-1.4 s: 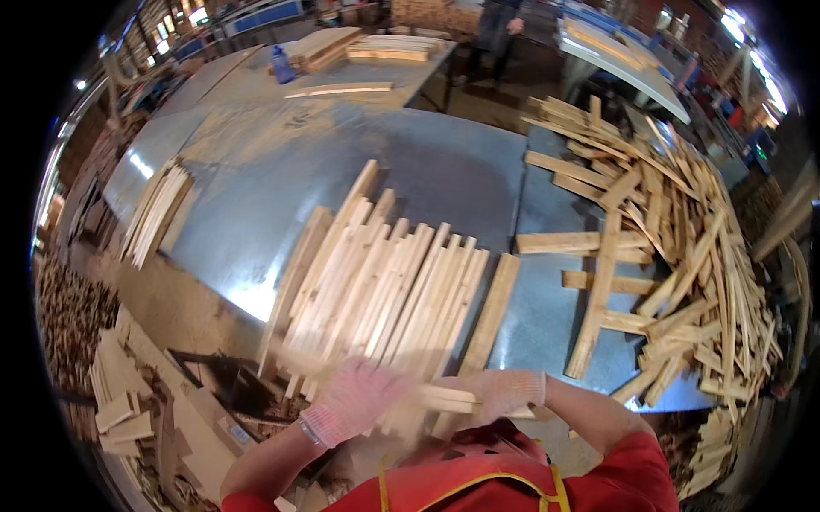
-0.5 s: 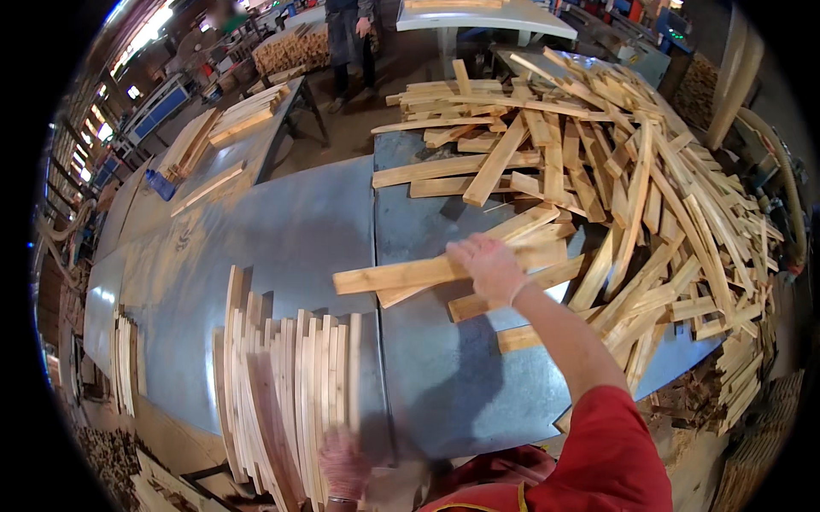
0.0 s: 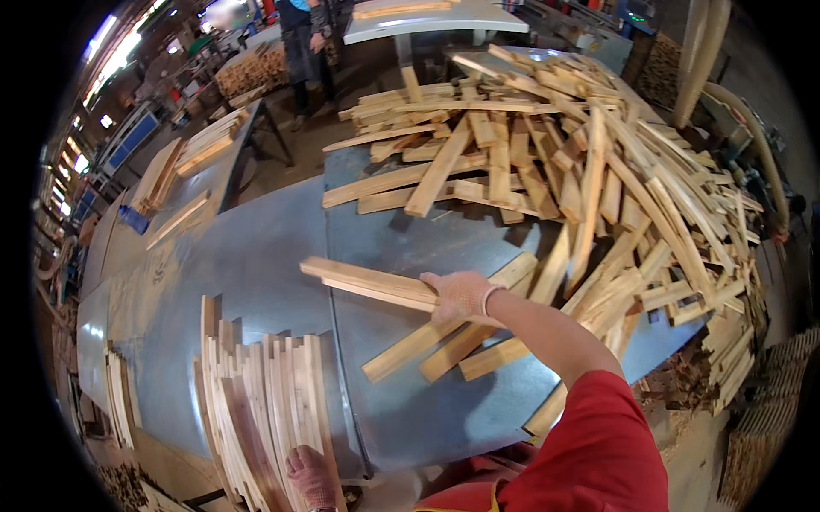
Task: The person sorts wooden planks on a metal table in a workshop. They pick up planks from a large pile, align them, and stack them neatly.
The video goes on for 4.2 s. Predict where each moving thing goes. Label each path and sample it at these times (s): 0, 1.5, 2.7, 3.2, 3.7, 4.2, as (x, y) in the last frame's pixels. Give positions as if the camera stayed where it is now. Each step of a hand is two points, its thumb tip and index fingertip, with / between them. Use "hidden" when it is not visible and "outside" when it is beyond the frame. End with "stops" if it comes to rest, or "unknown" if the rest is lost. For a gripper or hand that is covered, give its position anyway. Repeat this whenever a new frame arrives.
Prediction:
wooden plank: (471, 337) (455, 366) hidden hidden hidden hidden
wooden plank: hidden (567, 294) (562, 316) (447, 423) hidden hidden
wooden plank: hidden (682, 269) (638, 254) (454, 377) hidden hidden
wooden plank: hidden hidden hidden hidden (556, 303) (531, 264)
left hand: (313, 459)/(304, 451) (435, 445)/(423, 439) (511, 384)/(495, 362) (459, 438)/(428, 420) (263, 480)/(244, 463) (448, 439)/(431, 407)
right hand: (438, 321)/(427, 278) (531, 364)/(535, 364) (654, 275)/(652, 249) (452, 342)/(447, 357) (536, 379)/(537, 352) (537, 275)/(528, 242)

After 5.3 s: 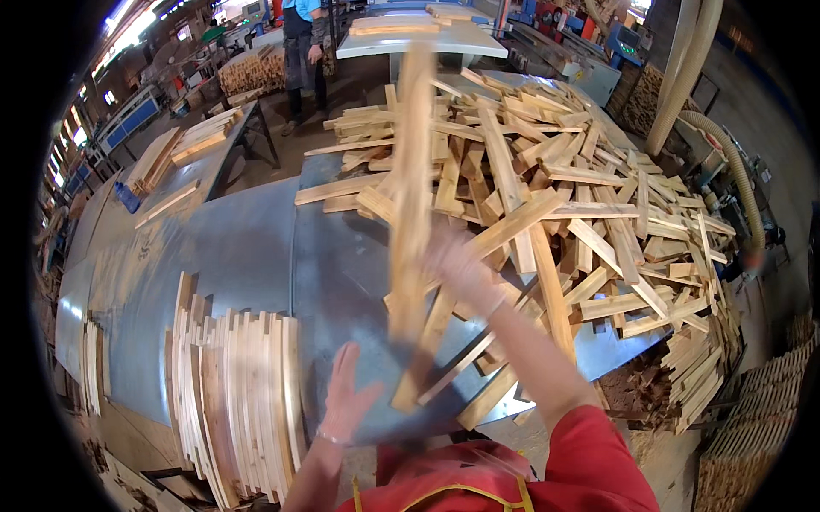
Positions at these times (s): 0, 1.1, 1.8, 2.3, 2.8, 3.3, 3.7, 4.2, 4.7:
wooden plank: (413, 198) (349, 359) hidden hidden hidden hidden hidden hidden hidden
wooden plank: (432, 333) (432, 333) (432, 333) (416, 347) (354, 368) (343, 375) (325, 369) hidden hidden
wooden plank: (408, 246) (408, 246) (408, 246) (443, 236) (360, 375) (355, 373) (331, 366) hidden hidden
wooden plank: hidden (506, 255) (506, 255) (506, 255) (506, 255) (506, 256) (448, 320) (306, 381) (244, 431)
wooden plank: hidden hidden hidden hidden hidden hidden hidden (319, 358) (334, 310)
left hand: (378, 386)/(354, 350) (380, 436)/(369, 414) (422, 417)/(405, 380) (414, 387)/(408, 362) (375, 400)/(346, 384) (369, 417)/(337, 391) (351, 428)/(323, 400) (344, 433)/(305, 408) (261, 456)/(273, 433)
right hand: (416, 250)/(412, 224) (359, 403)/(378, 390) (556, 281)/(578, 261) (479, 296)/(485, 265) (375, 444)/(377, 420) (492, 262)/(512, 257) (439, 335)/(444, 331) (338, 404)/(328, 398) (388, 352)/(386, 337)

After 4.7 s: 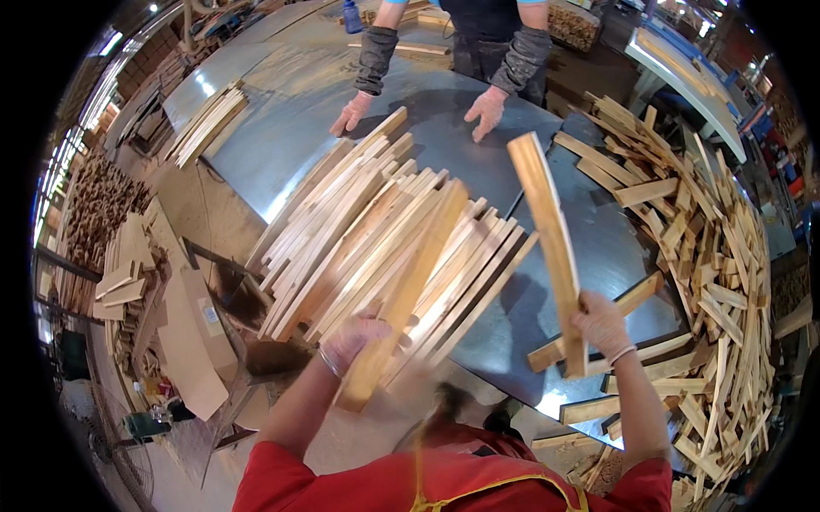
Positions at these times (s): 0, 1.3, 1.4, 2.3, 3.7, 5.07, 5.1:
wooden plank: (602, 320) (602, 320) (605, 311) (473, 304) hidden hidden hidden
wooden plank: hidden (612, 344) (612, 344) (612, 344) (487, 305) hidden hidden
wooden plank: hidden hidden hidden hidden (624, 402) (612, 326) (594, 322)
left hand: (388, 328)/(408, 311) (528, 352)/(538, 328) (538, 350)/(545, 329) (430, 372)/(424, 334) (452, 409)/(458, 379) (531, 395)/(535, 362) (520, 397)/(526, 365)
right hand: (573, 317)/(577, 303) (663, 384)/(662, 390) (667, 380)/(665, 385) (497, 337)/(492, 323) (469, 371)/(478, 360) (653, 314)/(653, 313) (651, 315)/(651, 313)

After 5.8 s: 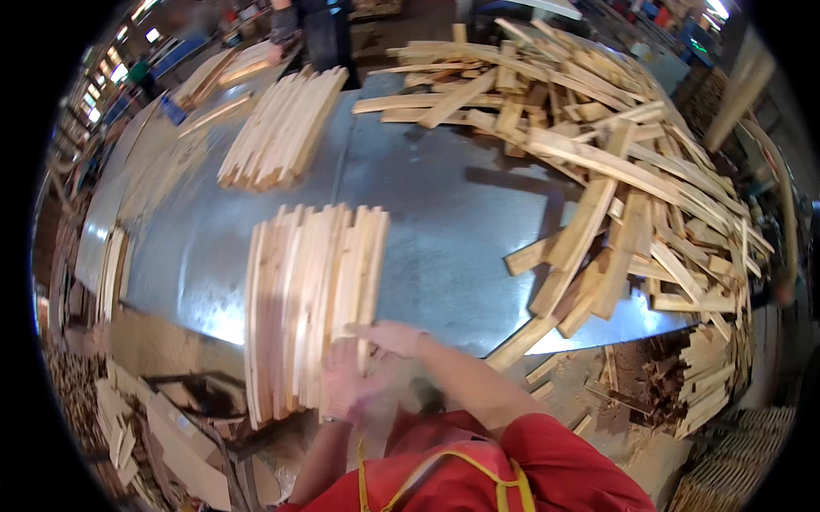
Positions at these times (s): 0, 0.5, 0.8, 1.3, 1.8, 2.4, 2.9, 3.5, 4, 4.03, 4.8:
wooden plank: hidden (554, 176) (558, 173) (456, 278) (402, 295) (363, 308) hidden hidden hidden hidden hidden
pair of wooden planks: hidden (547, 234) (540, 228) (489, 291) (449, 315) (383, 303) hidden hidden hidden hidden hidden
wooden plank: hidden hidden hidden (559, 240) (559, 240) (559, 240) (507, 267) (388, 311) hidden hidden hidden
wooden plank: hidden hidden (613, 249) (613, 249) (613, 249) (624, 224) (597, 254) (552, 298) (417, 315) (417, 315) hidden
left hand: (375, 373)/(351, 342) (438, 306)/(423, 268) (487, 218)/(472, 175) (467, 362)/(468, 342) (414, 389)/(408, 376) (392, 383)/(370, 358) (513, 336)/(486, 317) (394, 380)/(370, 361) (322, 401)/(336, 397) (324, 401)/(335, 398) (283, 403)/(285, 411)
right hand: (358, 334)/(365, 345) (592, 214)/(595, 212) (545, 216)/(541, 210) (502, 293)/(482, 292) (438, 294)/(446, 281) (588, 257)/(615, 236) (650, 208)/(668, 198) (532, 352)/(518, 341) (433, 328)/(434, 309) (435, 328)/(438, 308) (444, 302)/(445, 278)

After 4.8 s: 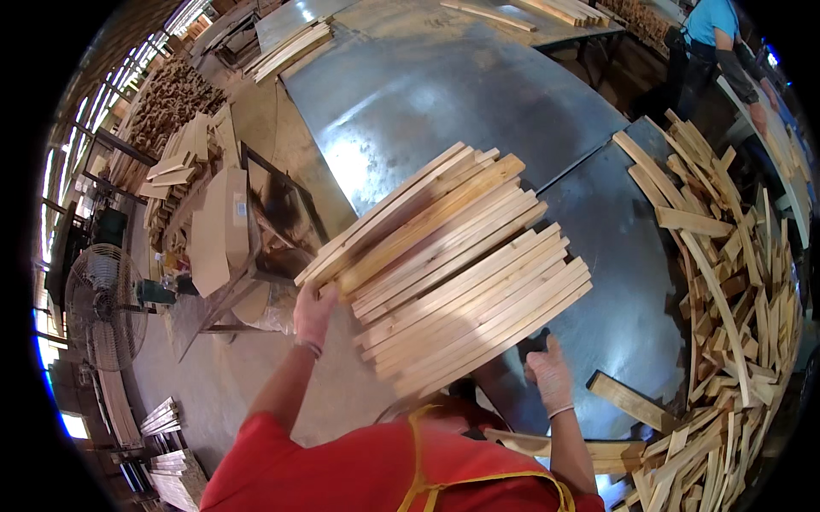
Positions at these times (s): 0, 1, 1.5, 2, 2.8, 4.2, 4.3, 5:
bundle of aligned planks: (477, 311) (659, 260) (488, 311) (485, 313) (431, 188) hidden hidden (394, 189)
bunch of long wooden planks: hidden hidden hidden hidden (740, 282) (741, 384) (733, 378) (650, 342)
left hand: (336, 288)/(329, 292) (571, 277)/(557, 195) (434, 298)/(449, 283) (365, 220)/(359, 205) (350, 142)/(350, 148) (729, 341)/(728, 334) (722, 364)/(725, 351) (582, 334)/(592, 312)
right hand: (530, 355)/(547, 336) (642, 331)/(681, 302) (496, 361)/(518, 348) (492, 336)/(512, 326) (394, 241)/(411, 233) (723, 431)/(717, 420) (722, 417)/(714, 407) (558, 362)/(567, 360)

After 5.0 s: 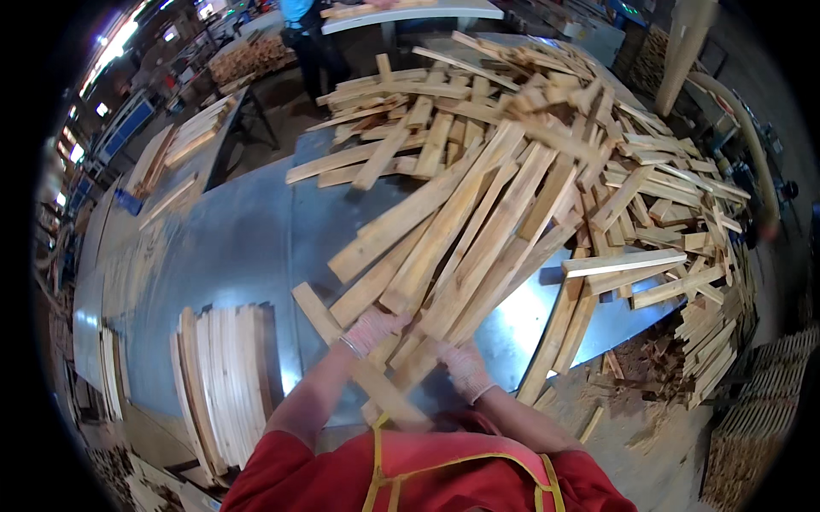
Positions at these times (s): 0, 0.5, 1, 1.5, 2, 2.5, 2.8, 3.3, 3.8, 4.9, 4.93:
bunch of long wooden planks: (468, 243) (483, 289) (483, 289) (483, 289) (483, 289) (483, 289) (483, 289) (483, 289) (483, 289) (474, 350) (468, 355)
wooden plank: (359, 358) (299, 384) (266, 362) (273, 382) (273, 382) (273, 382) (273, 382) hidden hidden hidden hidden
wooden plank: hidden (376, 273) (376, 273) (355, 304) (292, 379) (306, 358) (320, 300) (293, 361) (264, 380) hidden hidden
pair of wooden planks: hidden hidden (429, 232) (404, 257) (366, 348) (405, 321) (406, 328) (344, 355) (294, 369) hidden hidden
left hand: (412, 316)/(406, 293) (327, 399)/(293, 376) (278, 378)/(259, 356) (366, 337)/(366, 326) (329, 402)/(313, 392) (340, 421)/(313, 397) (343, 370)/(319, 339) (331, 426)/(320, 400) (315, 433)/(291, 414) (434, 413)/(429, 378) (429, 420)/(424, 385)
right hand: (431, 344)/(442, 330) (470, 347)/(479, 334) (406, 244)/(430, 245) (381, 285)/(404, 274) (360, 359)/(376, 342) (398, 335)/(417, 313) (403, 340)/(426, 310) (339, 376)/(357, 350) (379, 359)/(385, 339) (477, 388)/(507, 356) (472, 391)/(504, 357)

